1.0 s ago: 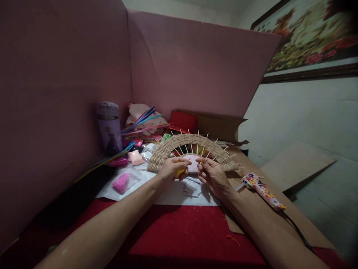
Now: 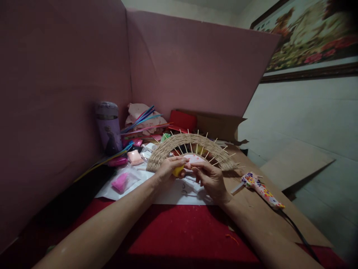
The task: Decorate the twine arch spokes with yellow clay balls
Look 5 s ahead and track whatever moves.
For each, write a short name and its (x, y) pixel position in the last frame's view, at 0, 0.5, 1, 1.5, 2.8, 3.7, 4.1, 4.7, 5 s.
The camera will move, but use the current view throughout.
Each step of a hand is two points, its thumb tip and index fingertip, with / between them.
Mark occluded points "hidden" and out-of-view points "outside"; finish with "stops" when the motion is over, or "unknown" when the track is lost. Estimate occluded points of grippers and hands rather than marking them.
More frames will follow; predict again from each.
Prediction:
left hand: (188, 159)/(189, 161) (188, 159)/(189, 160) (185, 156)/(187, 159) (184, 156)/(187, 159) (185, 150)/(178, 169) (186, 156)/(190, 165) (190, 162)/(191, 164) (190, 158)/(191, 167) (190, 159)/(191, 168)
right hand: (194, 168)/(191, 167) (195, 169)/(191, 165) (198, 166)/(195, 163) (197, 167)/(193, 164) (202, 159)/(200, 160) (200, 161)/(198, 158) (201, 159)/(198, 160) (202, 158)/(197, 161) (199, 162)/(198, 157)

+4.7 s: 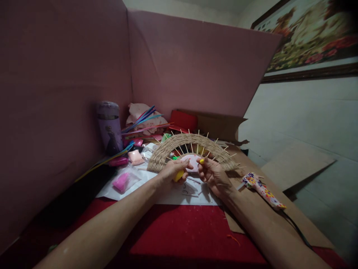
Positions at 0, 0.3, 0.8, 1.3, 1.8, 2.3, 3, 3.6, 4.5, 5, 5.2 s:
large yellow clay lump: (179, 176) (179, 176) (180, 176) (186, 173) (187, 171) (189, 174) (189, 173) stops
small yellow clay ball: (201, 161) (200, 161) (199, 162) (199, 161) (197, 164) (194, 166) hidden hidden (200, 164) stops
left hand: (191, 158)/(192, 168) (191, 159)/(192, 168) (191, 158)/(192, 168) (199, 174)/(194, 168) (195, 162)/(198, 165) (195, 162)/(200, 167) (194, 162)/(198, 166) (194, 162)/(194, 165) stops
right hand: (204, 158)/(198, 161) (200, 162)/(199, 157) (200, 162)/(198, 158) (201, 160)/(198, 158) (199, 163)/(197, 161) (196, 164)/(191, 163) (195, 165)/(190, 166) (192, 169)/(190, 164) (196, 163)/(196, 169) (202, 158)/(201, 162) (203, 159)/(198, 157)

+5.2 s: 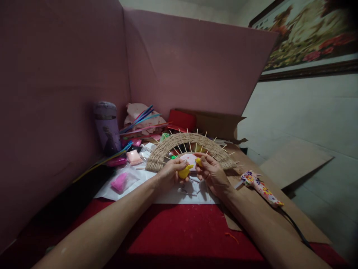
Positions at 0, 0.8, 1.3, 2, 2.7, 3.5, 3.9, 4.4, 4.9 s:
small yellow clay ball: (198, 161) (200, 163) (200, 163) (199, 162) (199, 162) (193, 165) stops
left hand: (191, 162)/(191, 163) (190, 161)/(191, 163) (193, 163)/(188, 168) (193, 162)/(193, 166) (191, 158)/(191, 172) (194, 162)/(191, 177) (193, 162)/(189, 171) (194, 163)/(188, 170) (192, 160)/(189, 173)
right hand: (200, 158)/(196, 157) (202, 156)/(200, 159) (200, 158)/(201, 161) (201, 157)/(198, 156) (201, 158)/(197, 156) (192, 165)/(190, 152) (193, 164)/(190, 157) (193, 164)/(189, 160) (192, 166)/(190, 163)

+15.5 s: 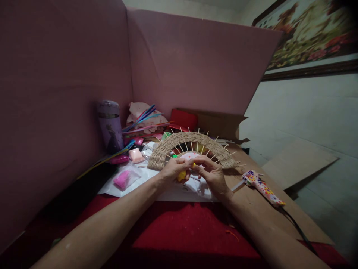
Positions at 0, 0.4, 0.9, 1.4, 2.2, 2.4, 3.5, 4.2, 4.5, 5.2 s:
floral hot glue gun: (260, 185) (260, 185) (260, 185) (260, 185) (260, 185) (260, 185) (278, 167) (253, 159) (249, 159) (249, 159)
left hand: (195, 158)/(194, 173) (194, 158)/(192, 174) (194, 159)/(192, 173) (194, 158)/(193, 172) (195, 160)/(192, 171) (195, 160)/(191, 166) (197, 161)/(191, 169) (199, 164)/(191, 170) stops
right hand: (193, 166)/(191, 163) (193, 166)/(191, 163) (193, 166)/(192, 163) (193, 166)/(191, 163) (193, 165)/(192, 161) (198, 160)/(193, 157) (270, 174)/(276, 178) (244, 166)/(251, 173) (241, 166)/(248, 173) (241, 166)/(248, 172)

